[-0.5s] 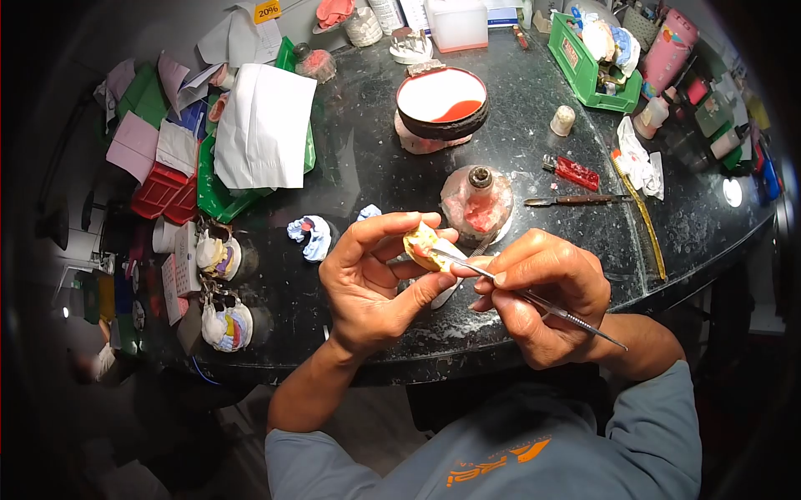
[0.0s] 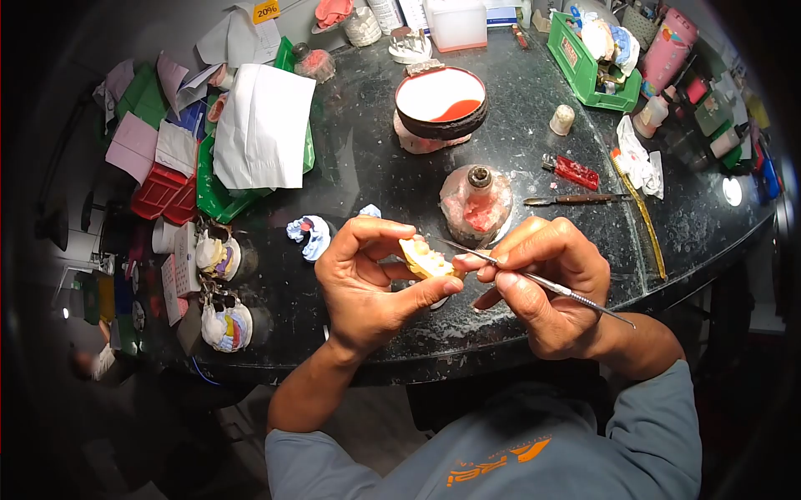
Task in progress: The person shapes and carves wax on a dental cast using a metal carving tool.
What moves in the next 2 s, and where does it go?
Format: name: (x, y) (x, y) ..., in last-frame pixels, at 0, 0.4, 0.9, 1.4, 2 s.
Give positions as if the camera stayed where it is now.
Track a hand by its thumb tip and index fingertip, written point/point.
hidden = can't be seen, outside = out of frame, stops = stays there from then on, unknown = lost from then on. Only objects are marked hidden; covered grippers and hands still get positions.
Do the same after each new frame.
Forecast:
metal wax carving tool: (541, 281) (538, 285) (561, 248) stops
left hand: (450, 285)/(409, 232) (451, 285)/(408, 238) (443, 272)/(397, 223) (444, 271)/(398, 221) (442, 271)/(394, 215)
right hand: (504, 276)/(508, 260) (500, 282)/(504, 267) (531, 239)/(537, 225) (536, 234)/(541, 221) (539, 240)/(545, 226)

